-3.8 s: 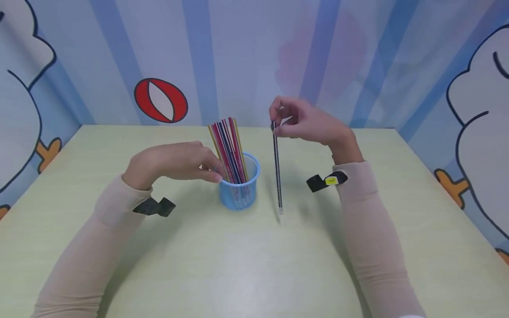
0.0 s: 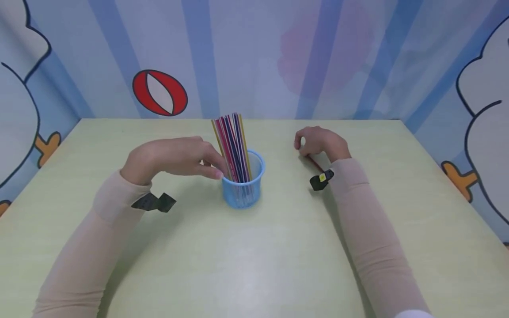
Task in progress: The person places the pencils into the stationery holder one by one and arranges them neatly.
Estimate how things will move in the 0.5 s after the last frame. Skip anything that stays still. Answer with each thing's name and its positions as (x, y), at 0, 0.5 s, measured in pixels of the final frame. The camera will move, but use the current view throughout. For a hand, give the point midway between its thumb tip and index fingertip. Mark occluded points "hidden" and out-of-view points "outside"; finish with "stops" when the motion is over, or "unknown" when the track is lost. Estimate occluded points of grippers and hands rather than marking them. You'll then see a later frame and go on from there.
red pencil: (319, 168) (300, 162)
right hand: (296, 152) (276, 132)

